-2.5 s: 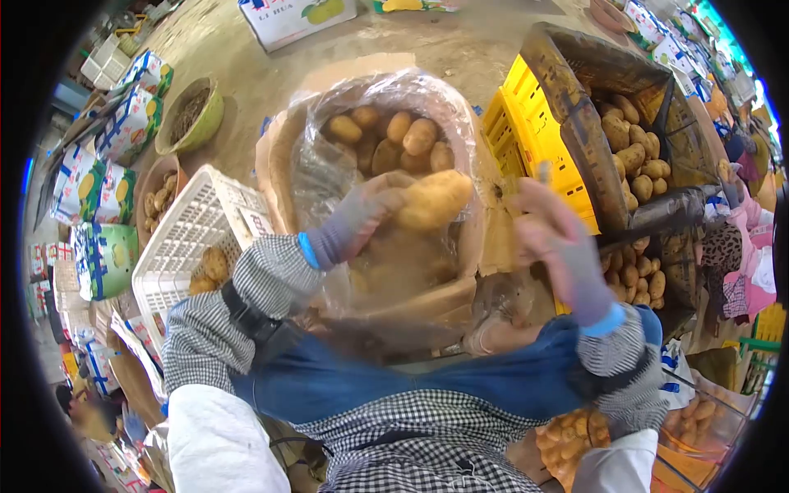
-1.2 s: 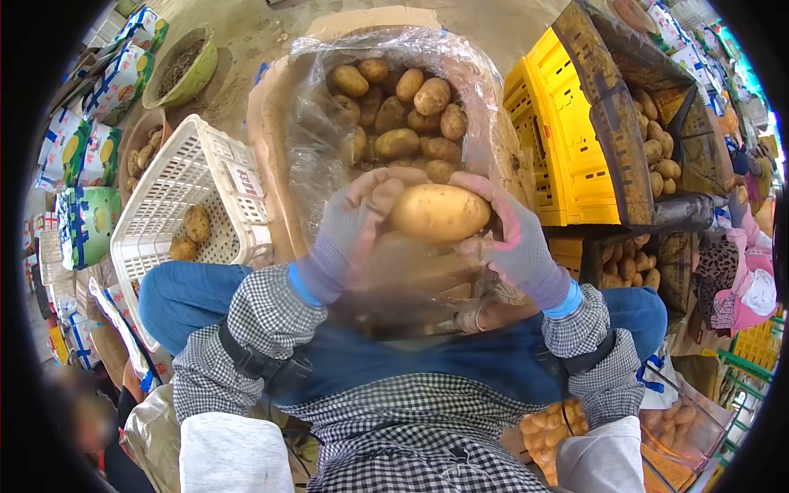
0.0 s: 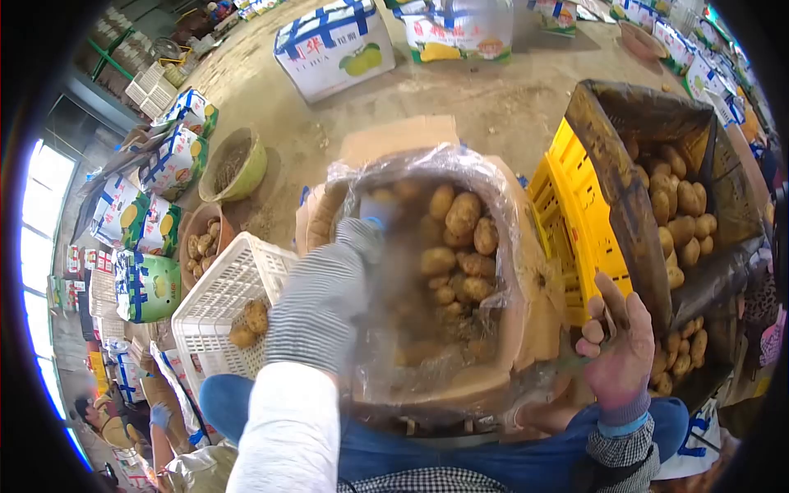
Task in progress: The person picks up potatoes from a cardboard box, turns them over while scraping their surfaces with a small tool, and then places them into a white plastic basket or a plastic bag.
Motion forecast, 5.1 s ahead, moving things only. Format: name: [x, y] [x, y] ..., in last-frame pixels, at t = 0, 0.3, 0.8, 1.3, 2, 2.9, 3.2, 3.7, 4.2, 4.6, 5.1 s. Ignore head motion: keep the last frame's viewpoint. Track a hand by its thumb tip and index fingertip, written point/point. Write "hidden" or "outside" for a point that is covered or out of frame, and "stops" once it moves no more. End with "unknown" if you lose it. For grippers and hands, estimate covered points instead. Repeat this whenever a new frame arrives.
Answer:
oblong potato: hidden [420, 284] [414, 350] [418, 338] [432, 357] [432, 356] [430, 349] [584, 309] hidden hidden hidden
oval brown potato: [464, 213] [464, 213] [464, 213] [464, 213] [464, 213] [464, 213] [464, 213] [464, 213] [464, 213] [446, 283] [435, 368]
small scraping tool with green strap: [608, 316] [498, 324] hidden hidden hidden hidden hidden [539, 367] [642, 365] [714, 351] hidden
left hand: [402, 209]/[397, 201] [429, 307]/[418, 247] [405, 371]/[411, 322] [413, 358]/[415, 317] [401, 367]/[434, 329] [416, 373]/[415, 318] [424, 374]/[424, 322] [405, 322]/[413, 308] [453, 194]/[443, 190] [432, 260]/[466, 255] [429, 409]/[425, 339]
right hand: [636, 295]/[605, 280] [515, 337]/[505, 313] [455, 362]/[461, 316] [457, 363]/[450, 322] [464, 354]/[460, 324] [460, 373]/[450, 324] [453, 378]/[464, 314] [603, 352]/[598, 316] [673, 402]/[681, 390] [741, 343]/[737, 302] [442, 411]/[457, 332]

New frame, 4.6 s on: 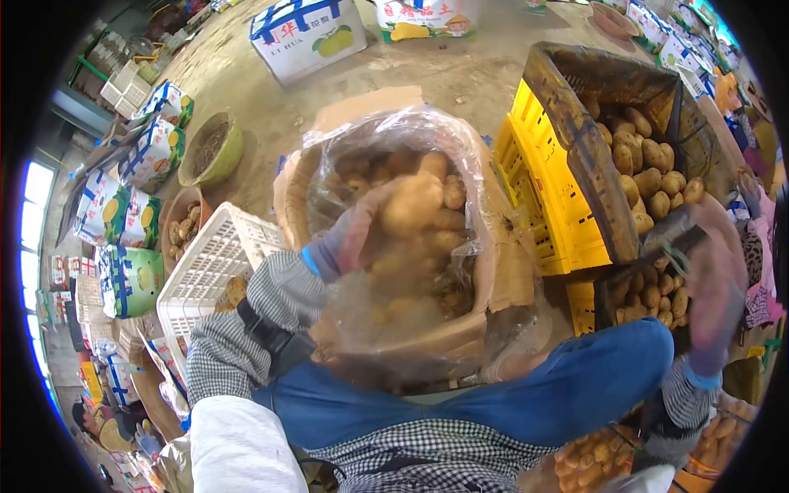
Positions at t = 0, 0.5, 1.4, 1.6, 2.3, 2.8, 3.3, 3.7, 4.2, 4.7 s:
oval brown potato: [411, 205] [392, 296] [399, 295] [400, 302] [407, 294] [419, 305] [693, 310] hidden hidden hidden
large yellow potato: [366, 225] [366, 225] [366, 225] [366, 225] [366, 225] [366, 225] [371, 217] [381, 227] [390, 288] [402, 285]
small scraping tool with green strap: [685, 256] hidden hidden hidden hidden hidden hidden hidden [407, 275] [426, 260]
left hand: [396, 184]/[429, 185] [402, 325]/[395, 259] [381, 277]/[418, 279] [391, 291]/[424, 287] [387, 288]/[407, 276] [396, 283]/[413, 269] [387, 235]/[373, 225] [386, 217]/[390, 222] [358, 268]/[408, 266] [415, 318]/[402, 255]
right hand: [712, 243]/[700, 210] [416, 326]/[425, 252] [443, 277]/[438, 259] [419, 308]/[430, 261] [454, 268]/[440, 274] [443, 297]/[431, 281] [687, 308]/[686, 299] [740, 288]/[739, 264] [423, 301]/[407, 269] [433, 289]/[421, 259]

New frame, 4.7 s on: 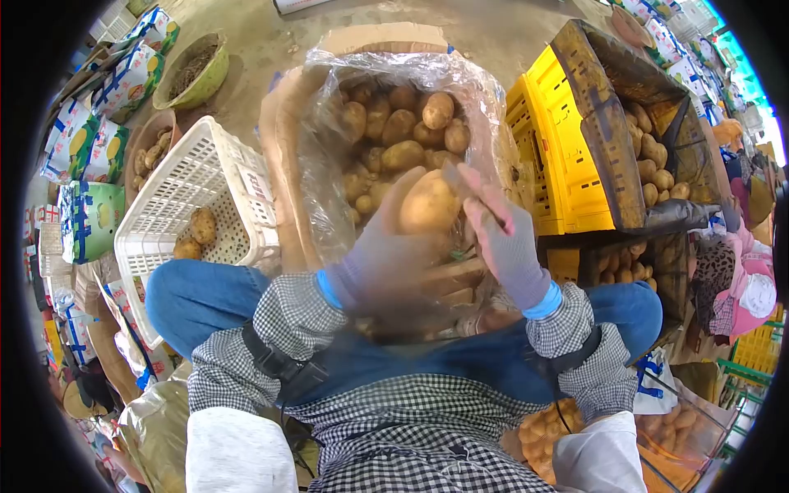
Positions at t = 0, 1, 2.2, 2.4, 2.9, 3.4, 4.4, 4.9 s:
large yellow potato: [430, 206] [442, 209] [442, 206] [428, 199] [421, 196] [440, 208] [427, 211] [419, 175]
small scraping tool with green strap: [459, 184] hidden hidden [473, 177] [472, 176] [455, 193] [421, 227] [466, 200]
left hand: [443, 245]/[426, 176] [446, 251]/[444, 172] [413, 177]/[468, 196] [396, 185]/[438, 196] [418, 203]/[419, 181] [428, 213]/[432, 176] [399, 196]/[442, 196] [415, 204]/[410, 157]
right hand: [462, 216]/[452, 182] [478, 196]/[462, 179] [468, 213]/[477, 166] [482, 206]/[475, 170] [482, 206]/[472, 165] [485, 192]/[455, 186] [442, 253]/[427, 211] [493, 215]/[479, 186]

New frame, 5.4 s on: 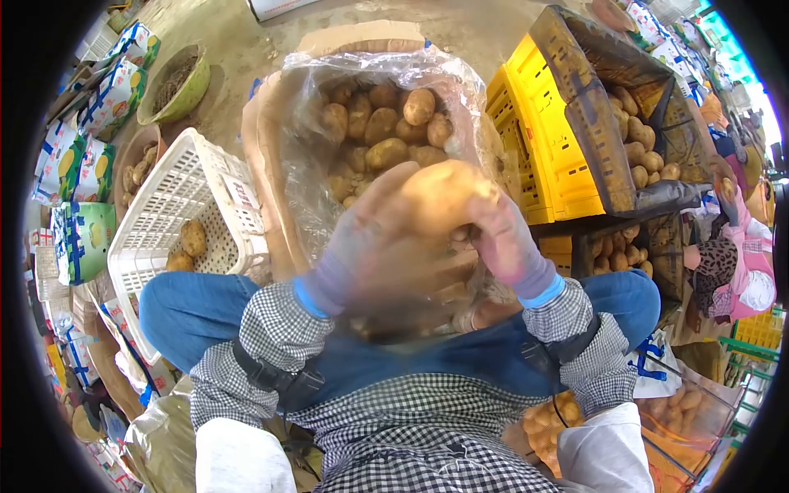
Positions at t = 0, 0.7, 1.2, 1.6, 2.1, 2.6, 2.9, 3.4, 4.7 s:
large yellow potato: [441, 197] [442, 213] [427, 222] [684, 199] hidden hidden hidden hidden hidden
long brown potato: [386, 153] [386, 153] [386, 153] [386, 153] [395, 145] [404, 201] [408, 219] [404, 217] [411, 221]
small scraping tool with green strap: hidden hidden hidden [621, 248] [582, 205] [526, 154] [421, 194] [427, 193] [430, 195]
left hand: [425, 225]/[417, 173] [438, 253]/[421, 176] [417, 233]/[418, 192] [367, 174]/[368, 161] [406, 149]/[397, 135] [377, 166]/[429, 179] [393, 183]/[429, 187] [387, 195]/[414, 191] [388, 181]/[425, 196]
right hand: [472, 196]/[448, 174] [488, 181]/[444, 183] [452, 213]/[440, 194] [636, 217]/[612, 195] [659, 313]/[655, 304] [550, 194]/[534, 151] [445, 211]/[431, 174] [445, 217]/[432, 182] [440, 223]/[426, 188]

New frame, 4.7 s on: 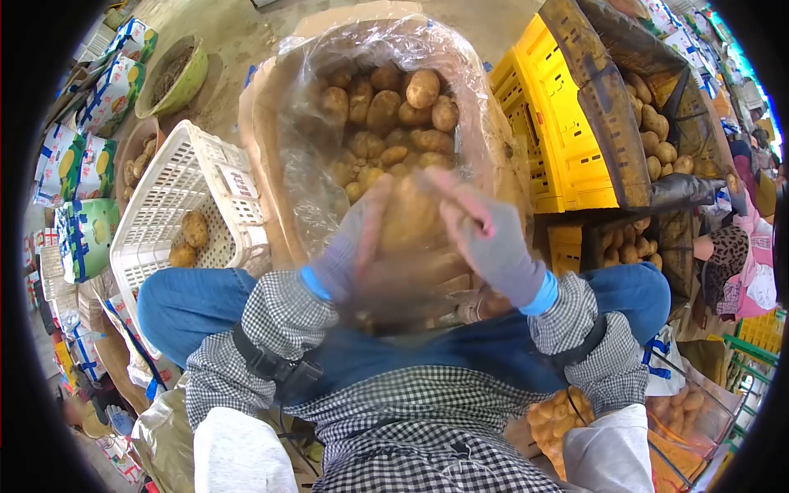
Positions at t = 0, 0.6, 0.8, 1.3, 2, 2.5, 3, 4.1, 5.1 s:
long brown potato: [411, 214] [403, 209] [402, 214] [393, 209] [402, 208] [401, 208] [400, 210] [418, 199] [425, 200]
small scraping tool with green strap: [430, 187] [422, 187] [419, 196] [387, 241] [407, 210] [424, 197] [413, 196] hidden hidden
left hand: [385, 173]/[426, 187] [382, 177]/[426, 178] [387, 185]/[423, 184] [374, 176]/[411, 173] [382, 178]/[421, 171] [379, 176]/[417, 171] [379, 188]/[404, 173] [435, 235]/[417, 165] [425, 231]/[414, 160]
right hand: [441, 218]/[426, 179] [432, 224]/[415, 186] [433, 223]/[417, 187] [423, 245]/[401, 212] [435, 223]/[421, 185] [437, 226]/[425, 185] [431, 225]/[414, 187] [469, 185]/[466, 152] [469, 179]/[450, 168]

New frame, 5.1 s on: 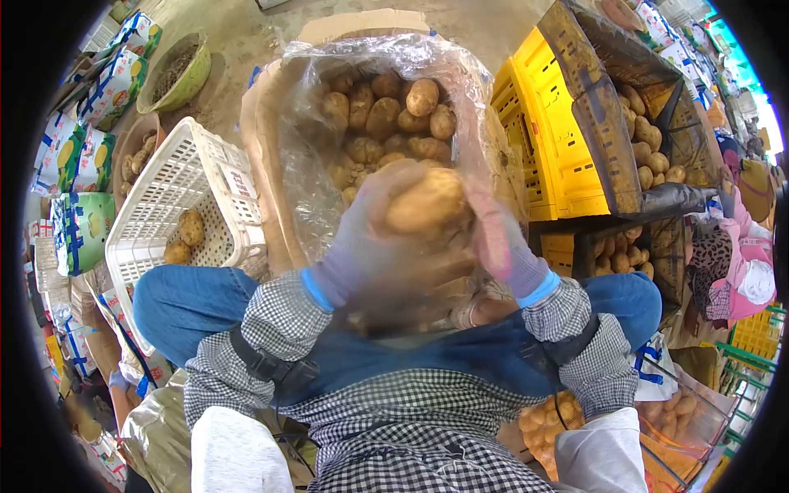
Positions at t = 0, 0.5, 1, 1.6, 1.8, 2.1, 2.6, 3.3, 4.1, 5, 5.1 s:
long brown potato: [425, 202] [741, 270] hidden hidden hidden hidden hidden hidden hidden hidden hidden
round yellow potato: hidden [373, 184] [399, 175] [413, 189] [408, 183] [421, 190] [429, 204] [429, 211] [431, 196] hidden hidden
small scraping tool with green strap: hidden hidden hidden [424, 195] [420, 191] [436, 187] [463, 181] hidden hidden [606, 187] [597, 183]
left hand: [424, 232]/[416, 164] [375, 189]/[365, 163] [397, 190]/[405, 157] [423, 211]/[418, 161] [419, 207]/[404, 155] [434, 230]/[415, 149] [445, 249]/[434, 157] [437, 240]/[431, 171] [441, 232]/[426, 161] [364, 254]/[361, 238] [367, 257]/[365, 241]
right hand: [467, 184]/[449, 173] [738, 292]/[734, 252] [701, 285]/[705, 272] [443, 212]/[435, 173] [440, 207]/[432, 168] [442, 206]/[441, 166] [466, 189]/[458, 156] [445, 224]/[452, 175] [468, 191]/[447, 182] [616, 160]/[582, 137] [610, 157]/[578, 134]

